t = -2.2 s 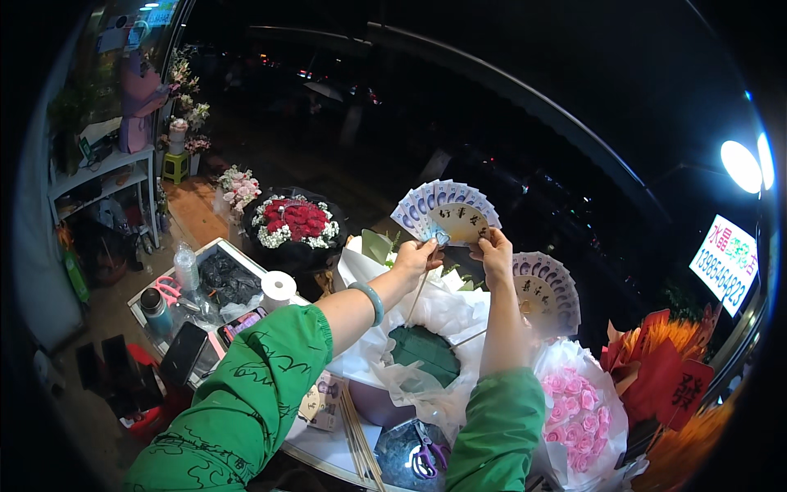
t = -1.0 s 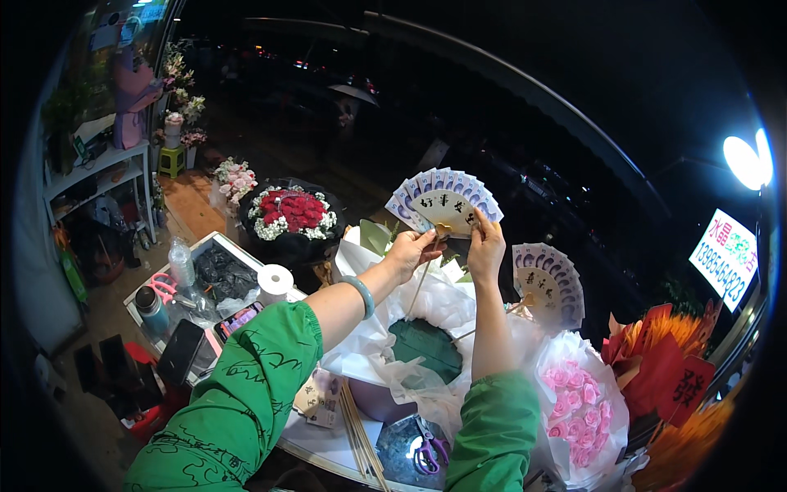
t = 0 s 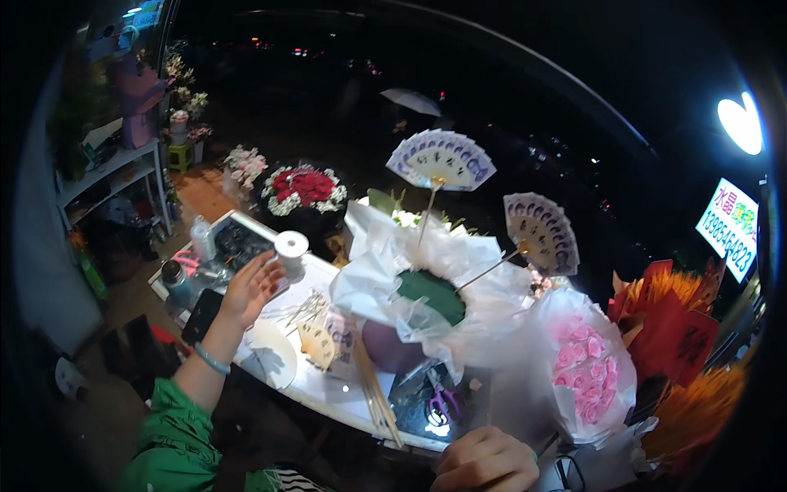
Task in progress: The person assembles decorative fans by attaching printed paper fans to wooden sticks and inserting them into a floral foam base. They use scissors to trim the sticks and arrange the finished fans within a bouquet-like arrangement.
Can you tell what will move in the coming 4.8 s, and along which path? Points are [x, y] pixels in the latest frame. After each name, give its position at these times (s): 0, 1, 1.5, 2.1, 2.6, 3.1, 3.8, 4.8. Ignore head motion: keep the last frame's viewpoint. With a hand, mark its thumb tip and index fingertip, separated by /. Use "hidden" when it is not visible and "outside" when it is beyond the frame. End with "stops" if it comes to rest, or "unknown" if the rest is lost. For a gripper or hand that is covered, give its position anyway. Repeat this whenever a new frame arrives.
bunch of purple five-yuan banknotes: hidden [316, 331] [316, 331] [319, 339] [279, 379] [282, 381] stops
left hand: [258, 260]/[272, 254] [299, 410]/[304, 396] [310, 380]/[315, 354] [303, 383]/[309, 383] [289, 391]/[297, 395] stops
right hand: outside [331, 344]/[347, 320] [340, 375]/[343, 354] [339, 380]/[336, 370] [344, 373]/[344, 360] [341, 386]/[339, 379] [302, 411]/[300, 401] [336, 385]/[339, 372]

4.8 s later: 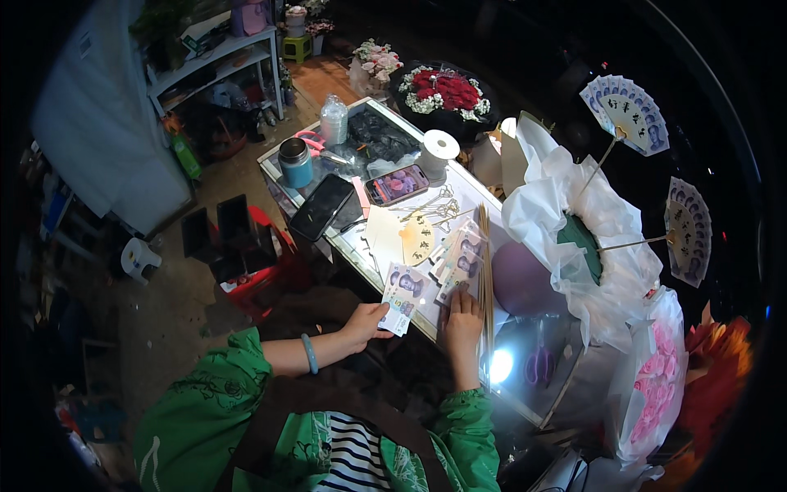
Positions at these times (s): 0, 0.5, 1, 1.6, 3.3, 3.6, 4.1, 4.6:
bunch of purple five-yuan banknotes: [402, 298] [410, 294] [405, 293] [404, 297] [408, 294] [420, 298] [420, 302] [423, 312]
left hand: [388, 304]/[397, 311] [389, 305]/[399, 313] [389, 306]/[398, 311] [390, 308]/[397, 315] [393, 311]/[398, 314] [399, 313]/[405, 317] [401, 315]/[409, 319] [402, 323]/[407, 327]
right hand: [446, 309]/[455, 295] [408, 324]/[409, 317] [396, 330]/[397, 321] [441, 298]/[453, 283] [398, 327]/[401, 313] [452, 299]/[462, 290] [453, 300]/[456, 301] [445, 303]/[442, 297]

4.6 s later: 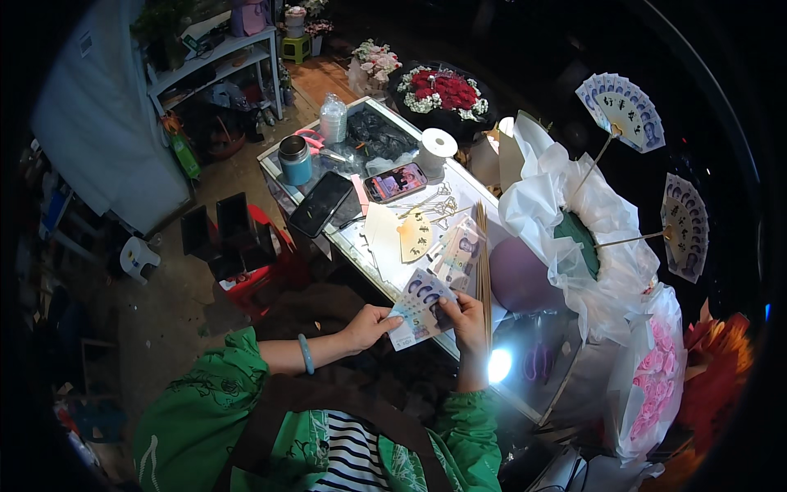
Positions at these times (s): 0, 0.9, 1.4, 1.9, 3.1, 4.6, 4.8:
bunch of purple five-yuan banknotes: [422, 306] [402, 288] [401, 286] [401, 286] [397, 284] stops
left hand: [400, 319]/[406, 324] [384, 305]/[389, 306] [383, 305]/[387, 306] [386, 307]/[390, 306] [381, 305]/[384, 304] stops
right hand: [444, 299]/[440, 293] [420, 313]/[422, 307] [394, 324]/[397, 317] [390, 322]/[398, 305] [391, 319]/[397, 317] [452, 289]/[457, 282] [451, 294]/[454, 289]

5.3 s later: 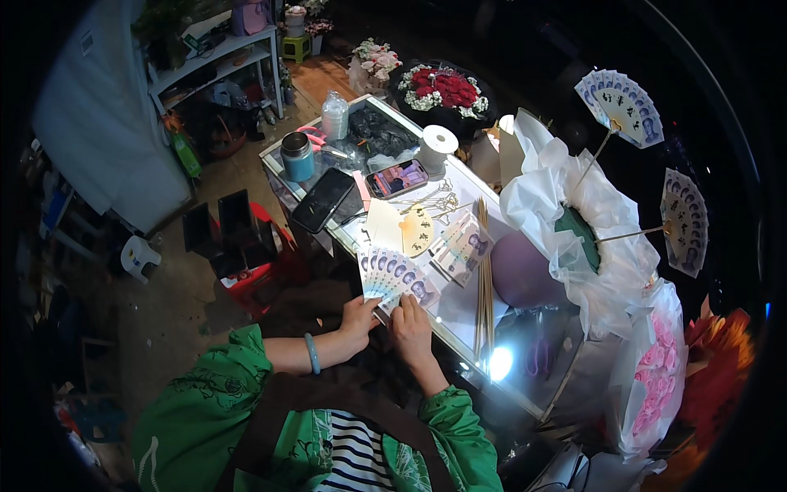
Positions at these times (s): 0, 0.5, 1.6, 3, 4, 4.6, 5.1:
right hand: [394, 316]/[399, 312] [385, 320]/[395, 301] [458, 281]/[463, 272] [387, 318]/[395, 306] [413, 310]/[416, 305] [381, 319]/[387, 310] [389, 312]/[398, 299]

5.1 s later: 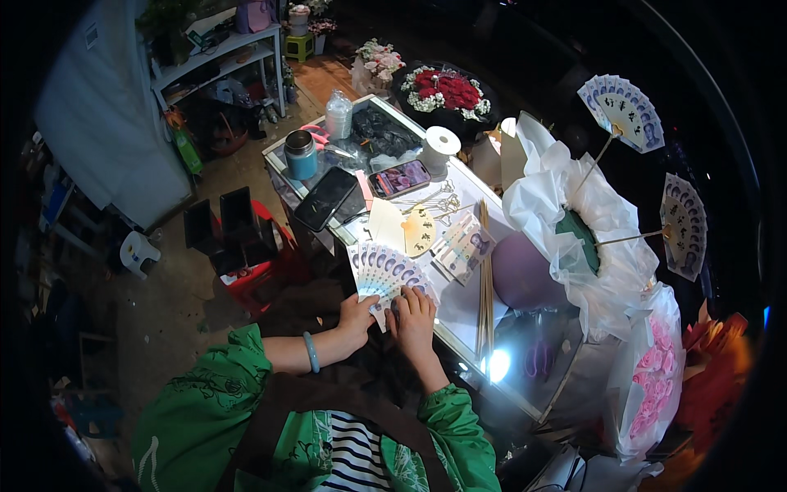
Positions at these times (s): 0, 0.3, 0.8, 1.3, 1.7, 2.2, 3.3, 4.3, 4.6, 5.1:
bunch of purple five-yuan banknotes: [390, 276] [390, 276] [381, 270] [384, 270] [384, 272] [383, 272] [390, 213] [376, 256] [364, 271] [378, 278]
left hand: [377, 297]/[377, 290] [380, 300]/[378, 290] [373, 290]/[371, 282] [374, 293]/[371, 283] [374, 294]/[372, 285] [373, 292]/[372, 284] [367, 250]/[368, 236] [358, 293]/[359, 276] [338, 297]/[348, 285] [354, 292]/[364, 287]
right hand: [390, 312]/[398, 299] [397, 306]/[406, 292] [455, 283]/[457, 271] [392, 311]/[396, 307] [381, 310]/[390, 305] [385, 307]/[396, 297] [407, 300]/[416, 281] [390, 290]/[412, 270] [376, 299]/[397, 281] [385, 300]/[398, 288]

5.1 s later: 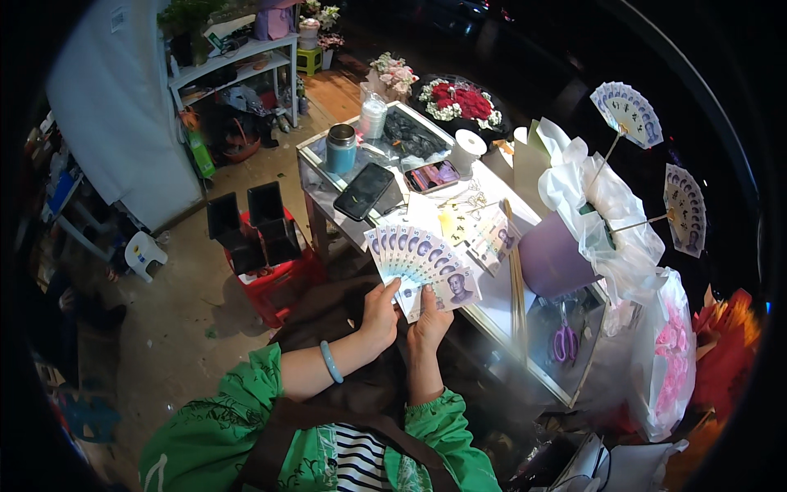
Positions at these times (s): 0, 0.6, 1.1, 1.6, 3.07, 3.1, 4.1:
bunch of purple five-yuan banknotes: [419, 266] [420, 280] [421, 283] stops
left hand: [395, 280]/[403, 276] [402, 290]/[408, 288] [404, 293]/[410, 290] [405, 295]/[410, 293] [412, 301]/[411, 295] stops
right hand: [427, 287]/[438, 276] [438, 297]/[442, 289] [440, 299]/[446, 292] [440, 300]/[447, 294] [431, 309]/[432, 302] [427, 311]/[427, 305] [416, 315]/[414, 312]

